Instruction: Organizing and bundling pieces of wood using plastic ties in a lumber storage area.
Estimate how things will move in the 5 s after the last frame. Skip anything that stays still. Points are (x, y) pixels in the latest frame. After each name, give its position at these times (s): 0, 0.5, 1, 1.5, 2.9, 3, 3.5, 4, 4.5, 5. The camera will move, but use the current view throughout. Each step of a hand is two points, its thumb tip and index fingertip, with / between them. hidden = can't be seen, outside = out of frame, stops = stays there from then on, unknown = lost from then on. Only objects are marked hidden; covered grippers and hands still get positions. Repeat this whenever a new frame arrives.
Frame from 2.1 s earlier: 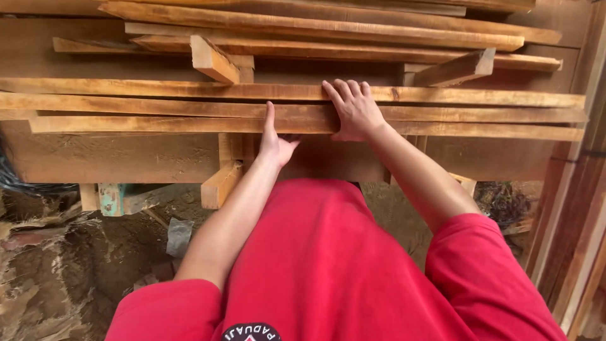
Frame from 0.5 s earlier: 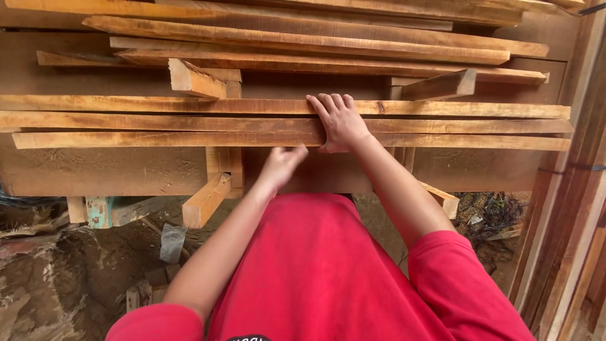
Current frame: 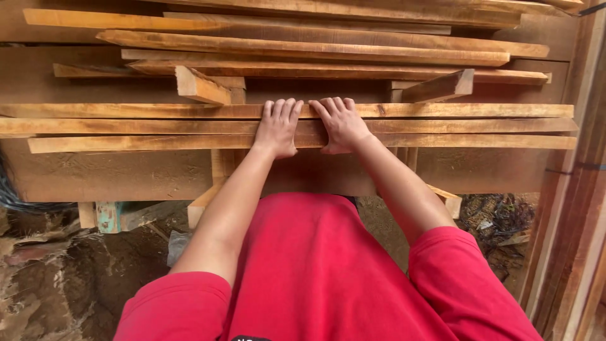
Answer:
bundle of three long wooden slats: (305, 126) (307, 129) (306, 126) (311, 123) (278, 121) (279, 122) (279, 106) stops
left hand: (289, 147)/(298, 100) (287, 145)/(298, 103) (289, 149)/(295, 98) (298, 136)/(289, 111) (183, 147)/(164, 94) (183, 147)/(166, 95) (141, 129)/(117, 97) (27, 158)/(24, 156) (42, 153)/(40, 155) (87, 159)/(85, 154)
right hand: (325, 154)/(314, 99) (326, 155)/(333, 101) (324, 155)/(332, 99) (320, 153)/(323, 103) (178, 145)/(164, 102) (177, 145)/(165, 103) (118, 120)/(111, 101) (17, 170)/(22, 164) (35, 165)/(41, 158) (41, 133)/(57, 130)

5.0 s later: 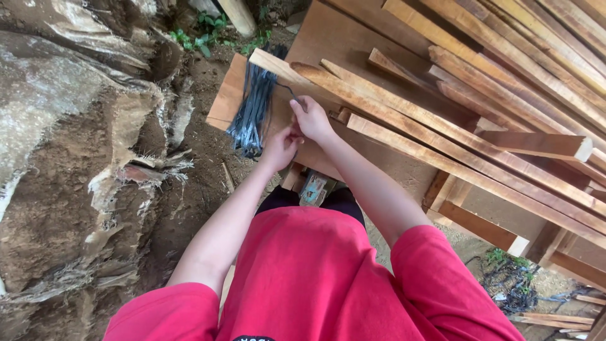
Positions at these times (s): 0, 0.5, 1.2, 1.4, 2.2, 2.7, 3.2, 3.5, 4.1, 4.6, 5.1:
black plastic tie: (296, 100) (337, 127) (450, 144) (446, 150) (446, 156) (434, 146) (427, 119) (450, 115) (441, 116) (439, 121) (450, 117)
left hand: (302, 141)/(301, 136) (317, 128)/(316, 127) (360, 146)/(369, 139) (372, 144)/(385, 138) (394, 159)/(388, 159) (442, 157)/(433, 165) (455, 126)/(449, 135) (467, 123)/(462, 133) (459, 114)/(454, 116) (453, 106)/(442, 111) (467, 110)/(449, 111)
right hand: (288, 103)/(291, 102) (346, 132)/(338, 135) (425, 87)/(422, 91) (423, 101)/(417, 106) (433, 104)/(427, 102) (463, 112)/(455, 114) (471, 95)/(449, 103) (468, 97)/(457, 108) (449, 117)/(444, 117) (447, 122)/(442, 125) (454, 113)/(447, 123)

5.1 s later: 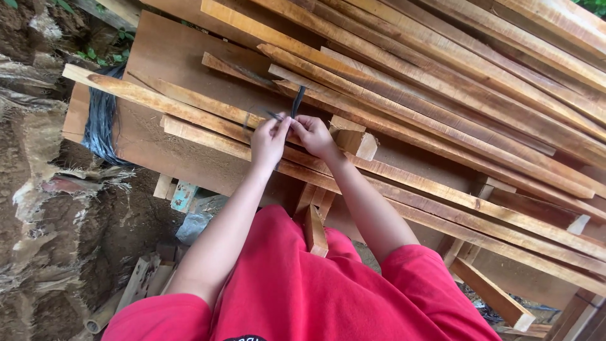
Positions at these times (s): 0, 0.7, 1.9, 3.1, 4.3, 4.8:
black plastic tie: (286, 126) (282, 130) (287, 143) (283, 142) (297, 136) (295, 133)
left hand: (291, 119)/(287, 120) (286, 127)/(285, 126) (276, 153)/(281, 148) (277, 147)/(270, 129) (301, 148)/(294, 149) (302, 146)/(295, 149)
right hand: (292, 122)/(288, 132) (289, 130)/(287, 119) (296, 120)/(297, 123) (293, 117)/(293, 119) (297, 119)/(299, 131) (296, 127)/(292, 132)

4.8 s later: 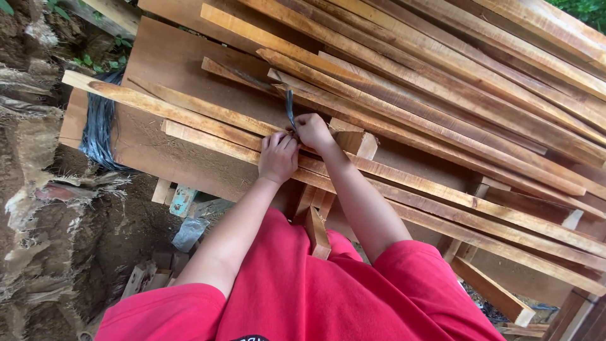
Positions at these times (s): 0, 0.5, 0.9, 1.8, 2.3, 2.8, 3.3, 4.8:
black plastic tie: (294, 131) (297, 129) (285, 114) (290, 121) (293, 119) (291, 123) (288, 124) (289, 136)
left hand: (301, 144)/(294, 147) (302, 142)/(295, 146) (288, 117)/(288, 131) (284, 101)/(287, 108) (281, 117)/(292, 123) (286, 126)/(285, 125) (285, 122)/(282, 123) (284, 107)/(281, 109)
right hand: (294, 125)/(290, 130) (295, 108)/(290, 117) (292, 120)/(291, 125) (292, 112)/(288, 120) (291, 115)/(289, 127) (292, 114)/(289, 124) (290, 121)/(286, 114) (291, 142)/(297, 144)

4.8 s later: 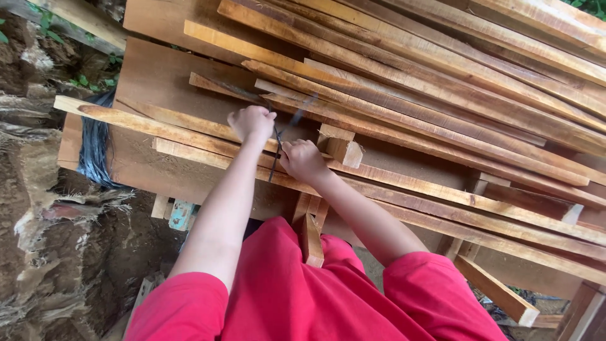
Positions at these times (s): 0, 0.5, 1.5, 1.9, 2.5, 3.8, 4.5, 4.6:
black plastic tie: (279, 145) (278, 139) (271, 167) stops
black plastic tie: hidden hidden hidden hidden hidden (137, 158) (173, 192) (180, 204)
left hand: (273, 117)/(270, 118) (277, 117)/(274, 120) (253, 126)/(250, 119) (175, 168)/(173, 162) (98, 175)/(92, 170) (113, 186)/(119, 182) (165, 182)/(175, 176) (171, 183)/(189, 183)
right hand: (282, 152)/(287, 153) (287, 141)/(283, 144) (293, 150)/(293, 140) (215, 158)/(211, 150) (113, 187)/(113, 183) (133, 153)/(133, 150) (174, 184)/(166, 181) (181, 198)/(173, 193)

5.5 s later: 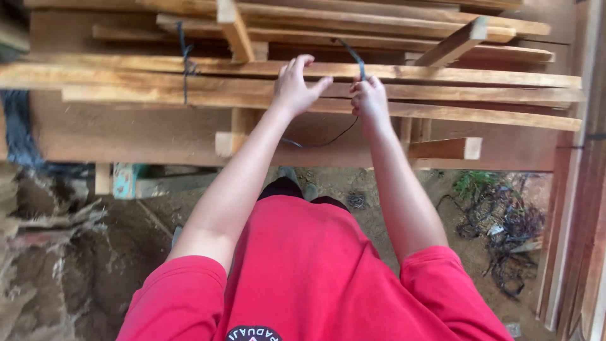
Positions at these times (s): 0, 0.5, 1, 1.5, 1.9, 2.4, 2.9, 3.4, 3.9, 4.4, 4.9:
bundle of three long wooden slats: (317, 89) (323, 79) (327, 89) (332, 86) (331, 89) (328, 96) (331, 94) (330, 94) (330, 97) (332, 89) (326, 85)
black plastic tie: (360, 99) (381, 92) (389, 106) (391, 105) (390, 99) (379, 110) (385, 98) (383, 100) (380, 103) (386, 100) (364, 148)
left hand: (331, 79)/(311, 59) (347, 102)/(348, 41) (347, 105)/(350, 49) (370, 96)/(354, 47) (358, 104)/(351, 49) (378, 71)/(354, 59) (379, 49)/(364, 63) (374, 67)/(366, 57) (365, 75)/(373, 49) (369, 58)/(380, 36) (374, 102)/(368, 42)
right hand: (358, 84)/(355, 79) (382, 85)/(377, 97) (389, 97)/(378, 106) (392, 78)/(379, 102) (403, 57)/(386, 74) (398, 76)/(380, 95) (413, 54)/(392, 82) (411, 58)/(387, 85) (412, 58)/(390, 85) (410, 48)/(385, 86) (363, 143)/(369, 150)

